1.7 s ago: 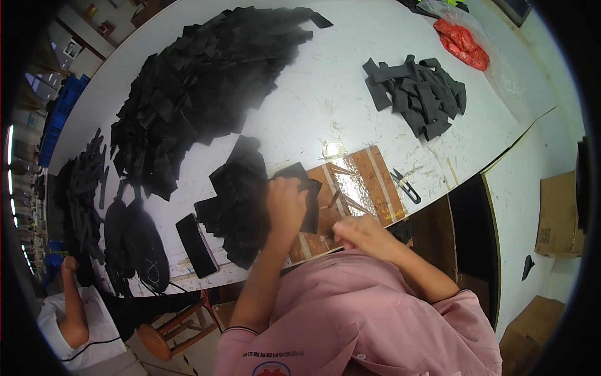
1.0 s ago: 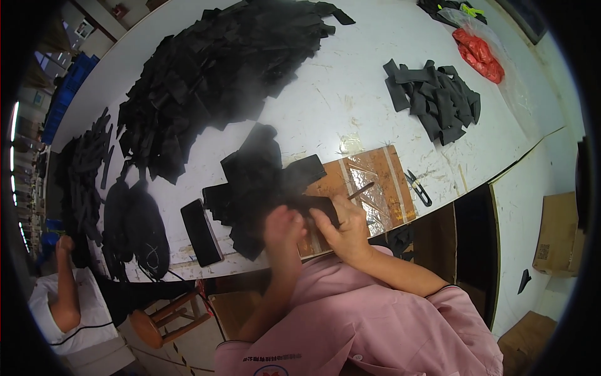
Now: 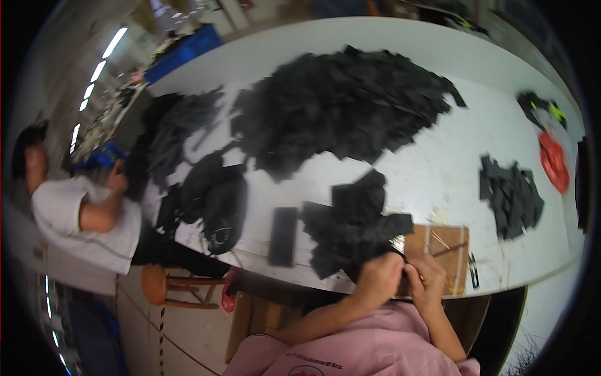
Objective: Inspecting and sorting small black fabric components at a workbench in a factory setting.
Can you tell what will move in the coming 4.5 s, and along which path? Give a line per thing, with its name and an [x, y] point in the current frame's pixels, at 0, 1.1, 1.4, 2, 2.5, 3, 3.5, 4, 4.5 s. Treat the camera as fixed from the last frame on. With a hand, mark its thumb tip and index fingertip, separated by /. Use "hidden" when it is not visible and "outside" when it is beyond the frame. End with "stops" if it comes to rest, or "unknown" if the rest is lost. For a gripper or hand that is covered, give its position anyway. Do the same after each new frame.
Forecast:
small black fabric sleeve: [403, 260] [402, 248] [408, 262] [404, 250] [410, 251] [418, 277] [422, 272] [431, 303] [446, 285]
left hand: [398, 264]/[397, 263] [396, 255]/[391, 252] [404, 261]/[402, 255] [397, 261]/[395, 255] [398, 257]/[399, 250] [412, 292]/[426, 266] [415, 274]/[421, 263] [424, 301]/[435, 286] [447, 276]/[451, 272]
right hand: [406, 268]/[408, 264] [407, 268]/[409, 263] [409, 267]/[411, 262] [409, 266]/[410, 261] [413, 259]/[410, 263] [431, 270]/[426, 273] [429, 272]/[430, 278] [439, 278]/[434, 285] [460, 270]/[460, 278]

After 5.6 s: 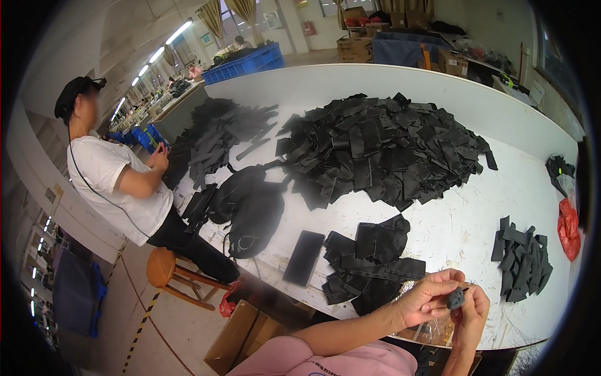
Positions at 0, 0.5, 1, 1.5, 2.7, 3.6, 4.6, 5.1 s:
small black fabric sleeve: [455, 299] [452, 294] [451, 298] [467, 299] [446, 294] stops
left hand: [458, 280]/[463, 278] [448, 281]/[453, 277] [442, 289]/[449, 285] [452, 290]/[461, 283] [454, 303]/[460, 295] [447, 295]/[455, 292] [433, 274]/[439, 274] [437, 284]/[440, 279]
right hand: [472, 286]/[465, 299] [459, 288]/[452, 296] [457, 291]/[451, 297] [459, 283]/[458, 291] [444, 302]/[450, 302] [437, 302]/[442, 295] [436, 301]/[442, 302] [444, 303]/[450, 306]

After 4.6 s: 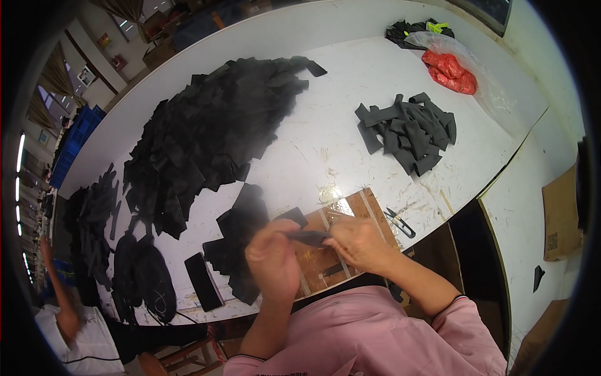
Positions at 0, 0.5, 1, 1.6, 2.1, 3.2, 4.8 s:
small black fabric sleeve: hidden hidden hidden [258, 239] [273, 253] [276, 260] [337, 239]
left hand: [279, 237]/[288, 231] [303, 236]/[303, 228] [243, 198]/[238, 198] [239, 236]/[236, 234] [258, 273]/[260, 263] [269, 262]/[264, 260] [306, 240]/[322, 217]
right hand: [325, 245]/[334, 240] [332, 243]/[343, 240] [356, 225]/[352, 240] [268, 263]/[267, 241] [271, 234]/[267, 234] [281, 261]/[278, 256] [344, 213]/[356, 224]

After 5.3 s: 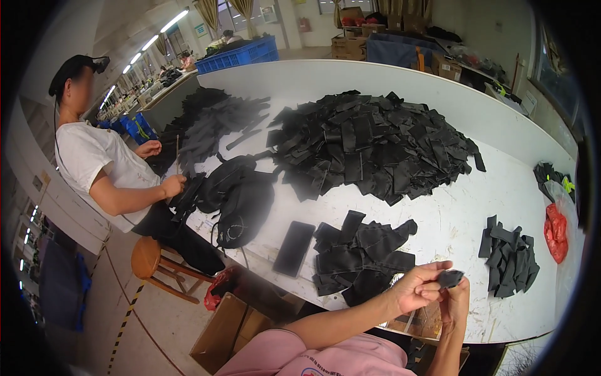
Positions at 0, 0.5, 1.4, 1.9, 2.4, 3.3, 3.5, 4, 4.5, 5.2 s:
thin dark stick tool: hidden hidden hidden hidden hidden [431, 287] [434, 286] [440, 284] [438, 287] [445, 287]
small black fabric sleeve: [450, 279] [436, 280] [434, 286] [436, 281] [512, 239] hidden hidden hidden hidden hidden
small black fabric sleeve: hidden hidden hidden hidden hidden [394, 251] [396, 268] [405, 277] [400, 278] [400, 287]
left hand: [439, 269]/[448, 264] [429, 282]/[435, 267] [442, 296]/[443, 289] [439, 273]/[443, 268] [405, 228]/[407, 223] [376, 231]/[383, 232] [375, 259]/[384, 259] [401, 280]/[398, 278] [396, 281]/[395, 279] [394, 283]/[393, 279]
right hand: [452, 274]/[447, 279] [442, 277]/[435, 285] [426, 293]/[427, 281] [428, 292]/[434, 291] [485, 259]/[467, 267] [388, 273]/[385, 274] [392, 268]/[394, 267] [397, 284]/[405, 287] [393, 288]/[403, 290] [405, 291]/[407, 286]

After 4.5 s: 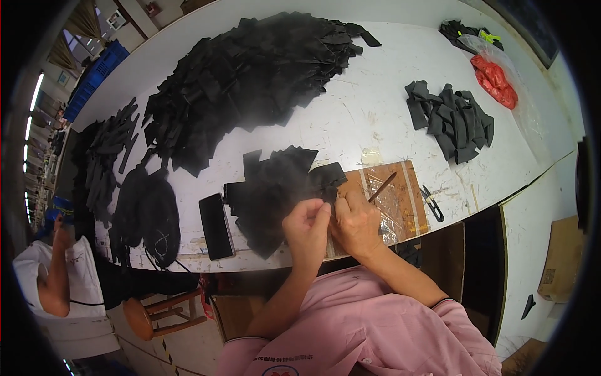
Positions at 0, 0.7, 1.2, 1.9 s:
small black fabric sleeve: [331, 200] [337, 210] [325, 206] [347, 227]
left hand: [326, 207]/[324, 204] [327, 208]/[322, 206] [317, 210]/[315, 205] [348, 234]/[336, 204]
right hand: [331, 214]/[342, 212] [345, 211]/[344, 205] [333, 212]/[328, 213] [355, 222]/[359, 223]

